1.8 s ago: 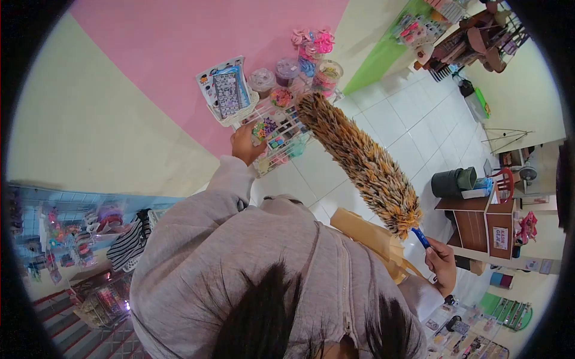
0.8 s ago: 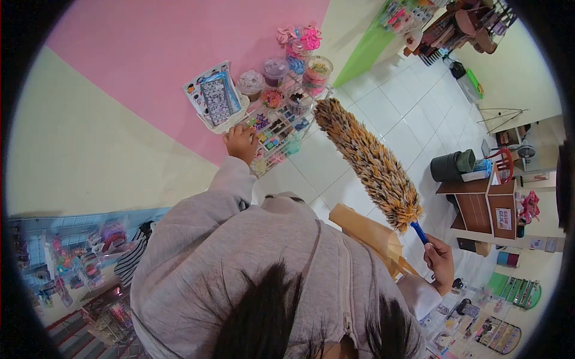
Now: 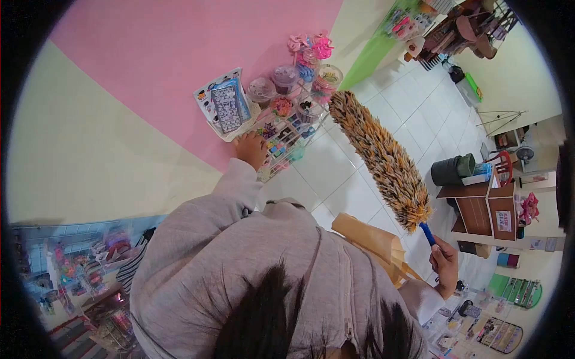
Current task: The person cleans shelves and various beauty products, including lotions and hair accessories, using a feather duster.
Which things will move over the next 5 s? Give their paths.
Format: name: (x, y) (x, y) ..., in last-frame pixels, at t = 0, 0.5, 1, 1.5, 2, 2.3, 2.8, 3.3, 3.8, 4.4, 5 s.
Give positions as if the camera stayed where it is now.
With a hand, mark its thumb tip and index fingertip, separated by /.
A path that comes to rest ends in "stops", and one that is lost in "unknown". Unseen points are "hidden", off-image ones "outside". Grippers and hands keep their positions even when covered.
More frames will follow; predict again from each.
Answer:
orange-brown feather duster with blue handle: (383, 160) (391, 144) (511, 129) (484, 90) (450, 134) (436, 162) (433, 216) (439, 244) (462, 234) (469, 239) (457, 232)
clear round jar with black hair clips: (308, 109) (308, 109) (309, 111) (309, 107) (328, 137) (344, 170) (355, 222) (366, 250) (416, 242) (415, 250) (413, 259)
left hand: (264, 144)/(263, 142) (276, 143)/(275, 130) (315, 125)/(312, 107) (327, 112)/(313, 105) (350, 148)/(322, 132) (363, 174)/(347, 150) (371, 231)/(359, 218) (379, 258)/(378, 246) (422, 246)/(430, 232) (434, 255)/(438, 242) (421, 258)/(422, 254)
right hand: (433, 247)/(430, 238) (433, 250)/(431, 238) (473, 238)/(478, 223) (496, 187)/(495, 187) (513, 165)/(509, 165) (518, 172)/(514, 170) (513, 208)/(506, 206) (505, 233)/(506, 222) (512, 233)/(507, 229) (515, 229)/(512, 224) (509, 209)/(507, 203)

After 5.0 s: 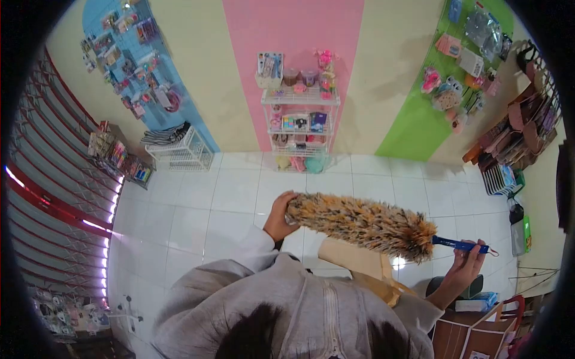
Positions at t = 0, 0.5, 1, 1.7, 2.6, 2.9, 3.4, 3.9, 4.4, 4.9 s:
orange-brown feather duster with blue handle: (364, 224) (390, 234) (395, 199) (363, 108) (361, 109) (366, 111) (327, 42) (341, 13) outside outside
clear round jar with black hair clips: (292, 214) (284, 188) (296, 142) (307, 88) (312, 79) (312, 79) (312, 79) hidden hidden hidden
left hand: (301, 224)/(296, 196) (292, 202)/(279, 180) (302, 152)/(288, 131) (312, 94)/(296, 77) (329, 76)/(332, 67) (323, 67)/(325, 67) (365, 80)/(365, 76) (387, 57)/(388, 49) (385, 54)/(380, 45) (392, 62)/(391, 55)
right hand: (478, 248)/(478, 241) (497, 264)/(494, 255) (474, 196)/(475, 194) (424, 99)/(425, 102) (449, 101)/(451, 104) (460, 122)/(461, 126) (388, 75)/(387, 74) (386, 63)/(388, 62) (415, 43)/(414, 46) (405, 44)/(406, 47)

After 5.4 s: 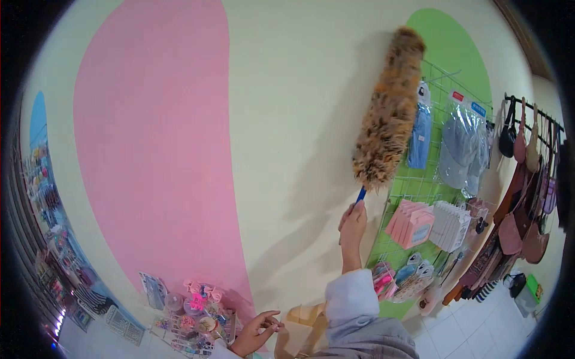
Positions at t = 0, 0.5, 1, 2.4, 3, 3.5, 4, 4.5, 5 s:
orange-brown feather duster with blue handle: (389, 112) (320, 70) (314, 120) (213, 214) (106, 247) (79, 227) (53, 224) (40, 213) (21, 226)
left hand: (276, 328)/(278, 314) (265, 326)/(268, 312) (257, 320)/(260, 308) outside unknown
right hand: (359, 203)/(347, 210) (340, 175)/(338, 183) (335, 225)/(335, 232) (215, 333)/(215, 342) (124, 346)/(127, 354) (80, 303)/(81, 309) (52, 287)/(54, 292) (42, 262)/(44, 267) (30, 253)/(32, 257)

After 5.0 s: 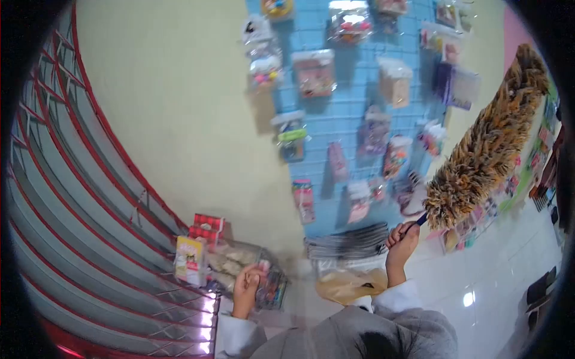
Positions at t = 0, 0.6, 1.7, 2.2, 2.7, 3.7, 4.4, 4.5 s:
orange-brown feather duster with blue handle: (490, 144) (189, 215) (180, 294) (184, 301) (184, 306) (197, 301) (183, 271) (182, 267)
stack of Skola notebooks with yellow cover: (190, 261) (194, 260) (205, 255) (213, 252) (212, 254) (212, 254) (199, 260) (185, 259)
left hand: (257, 277)/(257, 265) (172, 271)/(174, 268) (169, 258)/(177, 259) (178, 259)/(185, 259) (185, 275)/(179, 263) (191, 273)/(178, 264) (171, 273)/(172, 268) (156, 275)/(159, 270)
right hand: (417, 225)/(404, 232) (236, 268)/(235, 266) (196, 331)/(201, 328) (200, 340)/(206, 337) (196, 343)/(204, 346) (211, 345)/(217, 350) (204, 337)/(205, 342) (202, 333)/(203, 338)

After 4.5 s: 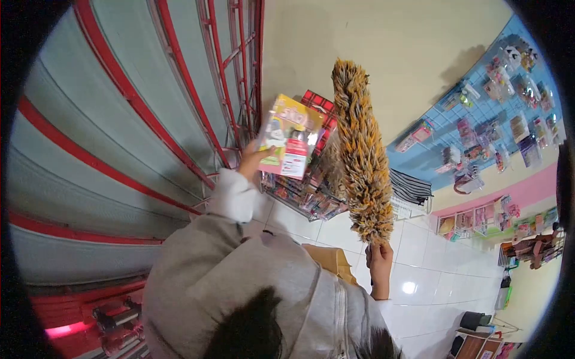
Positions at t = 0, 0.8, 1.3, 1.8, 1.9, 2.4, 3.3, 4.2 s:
orange-brown feather duster with blue handle: (362, 153) (326, 113) (315, 139) (289, 163) (286, 163) (236, 163) (168, 254) (364, 130)
stack of Skola notebooks with yellow cover: (289, 137) (218, 132) (211, 178) (261, 194) (267, 218) (266, 272) (243, 209) (262, 240)
left hand: (274, 149)/(271, 142) (226, 135)/(240, 123) (240, 186)/(249, 169) (249, 197)/(261, 182) (242, 218)/(256, 204) (232, 193)/(248, 179) (187, 182)/(221, 183) (235, 220)/(253, 215)
right hand: (375, 240)/(370, 246) (346, 231)/(346, 224) (327, 257)/(323, 259) (325, 259)/(324, 264) (325, 257)/(325, 262) (323, 259)/(322, 259) (317, 257)/(317, 260) (342, 243)/(339, 246)

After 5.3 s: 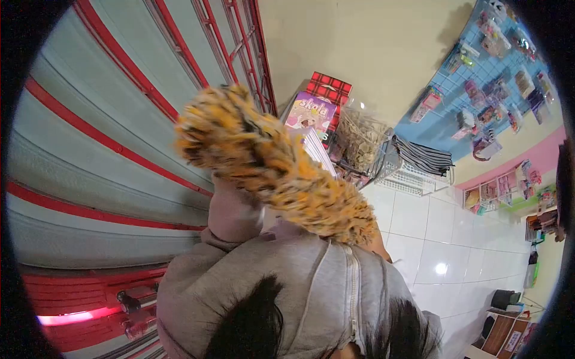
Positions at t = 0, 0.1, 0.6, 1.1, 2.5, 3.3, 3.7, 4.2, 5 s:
orange-brown feather duster with blue handle: (279, 171) (287, 168) (314, 151) (328, 125) (392, 107) (410, 121) (371, 109) (315, 152) (281, 175)
stack of Skola notebooks with yellow cover: (312, 153) (302, 152) (258, 152) (282, 162) (311, 185) (315, 187) (299, 174) (273, 173) (274, 172)
left hand: (286, 155)/(256, 144) (280, 153)/(252, 141) (270, 142)/(246, 134) (273, 151)/(252, 139) (282, 150)/(292, 159) (285, 176)/(304, 166) (255, 153)/(283, 147) (230, 161)/(256, 148) (233, 164)/(253, 151)
right hand: (361, 238)/(362, 228) (361, 238)/(363, 228) (365, 234)/(367, 226) (353, 219)/(356, 208) (338, 207)/(340, 199) (356, 189)/(350, 186) (374, 212)/(380, 198) (345, 223)/(346, 212) (337, 236)/(337, 217)

